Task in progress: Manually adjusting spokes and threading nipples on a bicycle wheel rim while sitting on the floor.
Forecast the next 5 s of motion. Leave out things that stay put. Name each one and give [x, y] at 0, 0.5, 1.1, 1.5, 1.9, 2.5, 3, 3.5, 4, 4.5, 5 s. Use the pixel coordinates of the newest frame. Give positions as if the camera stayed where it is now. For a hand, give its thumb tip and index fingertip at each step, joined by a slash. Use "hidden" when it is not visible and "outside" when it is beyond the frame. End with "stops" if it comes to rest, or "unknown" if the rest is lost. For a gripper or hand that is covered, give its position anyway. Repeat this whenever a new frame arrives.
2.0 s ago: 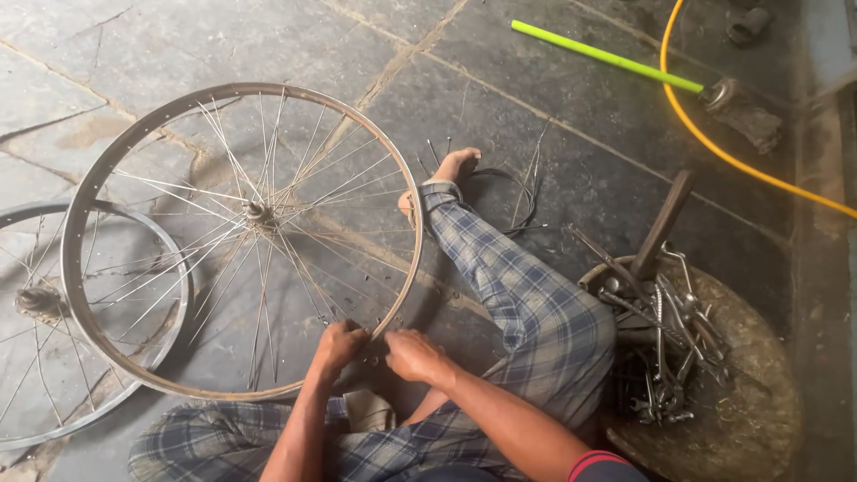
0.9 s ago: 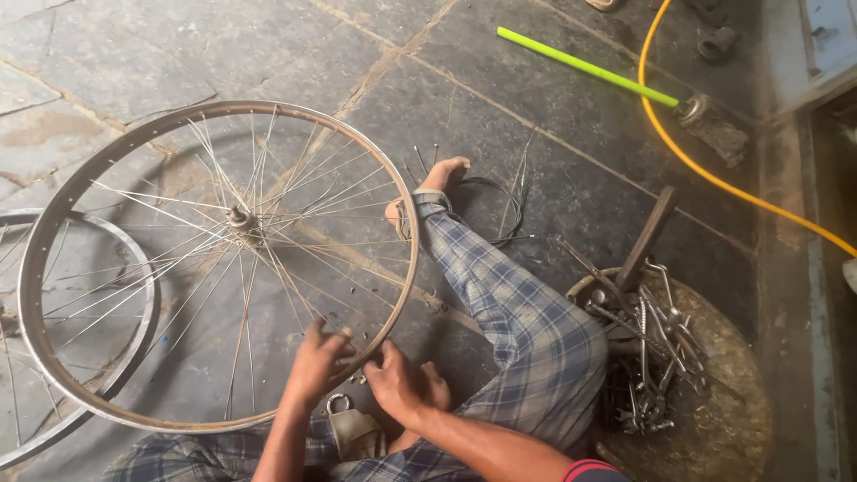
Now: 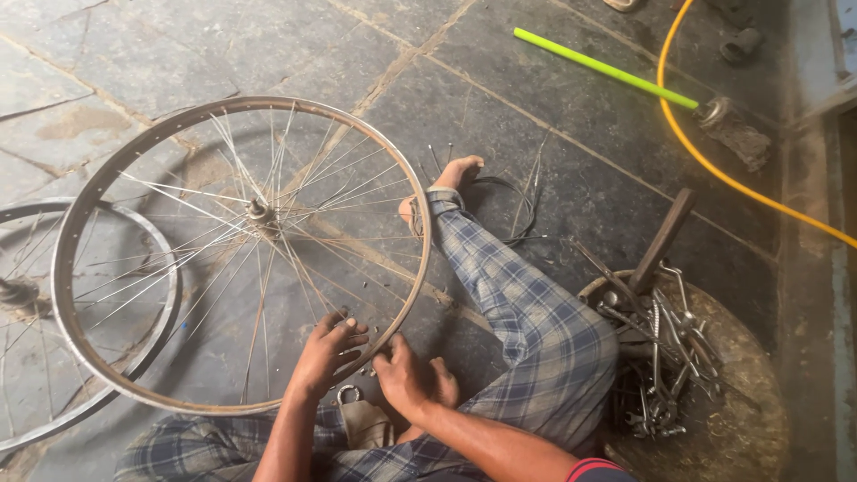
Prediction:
large rusty spoked bicycle wheel: [242, 254] [246, 260] [246, 260] [250, 252] [241, 263] [266, 250] [263, 248] [261, 251] [249, 247] [243, 250] [241, 250]
left hand: [348, 321]/[347, 314] [349, 327]/[347, 316] [347, 325]/[337, 314] [371, 343]/[371, 353] [378, 334]/[374, 330] [373, 338]/[372, 330] [369, 336]/[371, 328] [369, 340]/[369, 333] [370, 338]/[372, 330] stops
right hand: [376, 356]/[377, 346] [379, 361]/[379, 352] [380, 358]/[379, 352] [382, 353]/[376, 347] [385, 338]/[387, 338] [404, 333]/[406, 329] [403, 332]/[404, 325] [400, 336]/[402, 330] [401, 327]/[403, 324] stops

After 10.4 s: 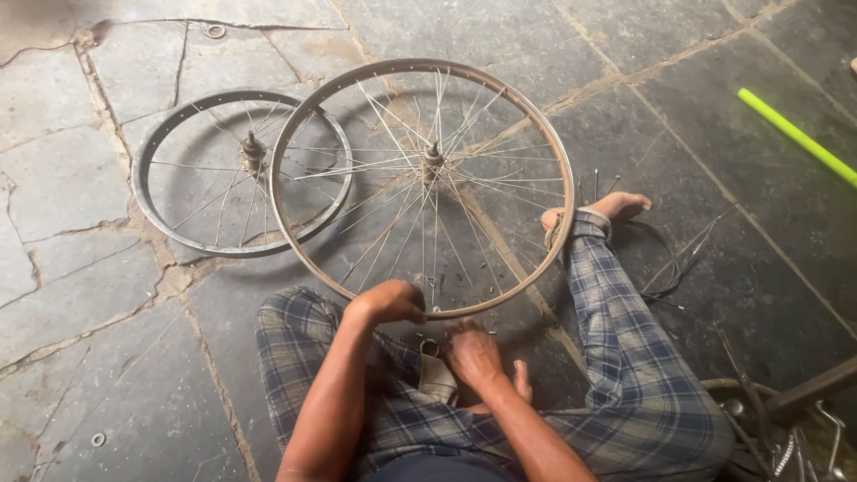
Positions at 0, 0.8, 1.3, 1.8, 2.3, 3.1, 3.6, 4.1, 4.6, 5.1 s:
large rusty spoked bicycle wheel: [422, 187] [423, 187] [423, 186] [426, 187] [415, 184] [414, 200] [441, 227] [447, 218] [445, 156] [433, 160]
small ring-shaped metal spoke key: [428, 348] [445, 339] [455, 334] [482, 315] [504, 303] [524, 343] [607, 448] [607, 450] [573, 276] [524, 208]
left hand: [421, 320]/[421, 312] [441, 304]/[437, 290] [437, 285]/[432, 272] [467, 305]/[466, 291] [408, 294]/[415, 290] [425, 271]/[430, 261] [445, 266]/[446, 243] [432, 258]/[448, 248] [477, 213]/[470, 199] [486, 284]/[482, 252]
right hand: [448, 344]/[447, 322] [434, 356]/[429, 343] [456, 326]/[452, 318] [489, 301]/[485, 296] [506, 295]/[507, 280] [527, 327]/[527, 307] [609, 403]/[592, 392] [605, 398]/[587, 391] [580, 257]/[572, 252] [522, 207]/[524, 200]

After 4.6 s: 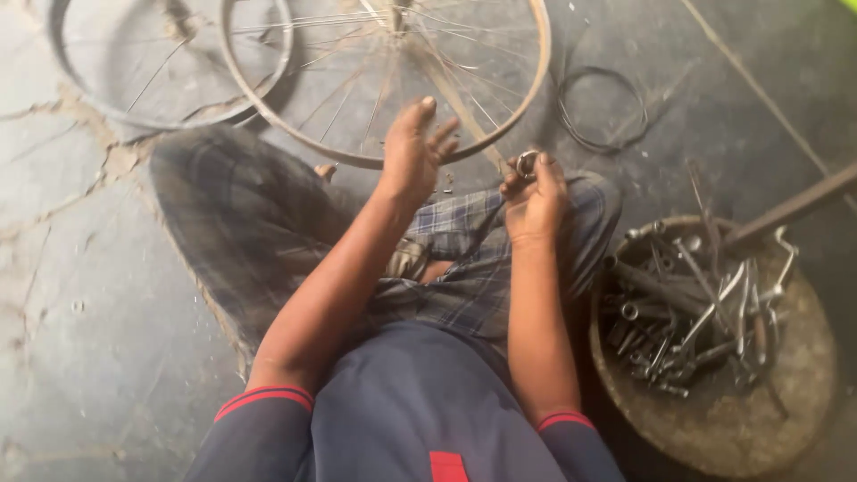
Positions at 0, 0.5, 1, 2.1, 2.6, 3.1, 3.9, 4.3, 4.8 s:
large rusty spoked bicycle wheel: [386, 33] [387, 62] [412, 95] [422, 100] [422, 98] [424, 103] [426, 118] [429, 121] [428, 106]
small ring-shaped metal spoke key: [528, 165] [491, 124] [452, 207] [446, 206] [441, 213] [437, 219] [443, 227] [446, 230] [428, 219]
left hand: [424, 103]/[423, 98] [446, 207]/[442, 171] [432, 207]/[417, 198] [439, 187]/[426, 186] [441, 185]/[427, 184] [424, 225]/[416, 221] [423, 231]/[411, 218] [433, 235]/[432, 237] [425, 230]/[422, 232]
right hand: [543, 156]/[534, 152] [490, 122]/[492, 116] [449, 201]/[446, 201] [444, 211]/[437, 219] [442, 211]/[443, 212] [436, 222]/[441, 223] [439, 225]/[448, 227] [441, 230]/[448, 237] [425, 218]/[447, 219]

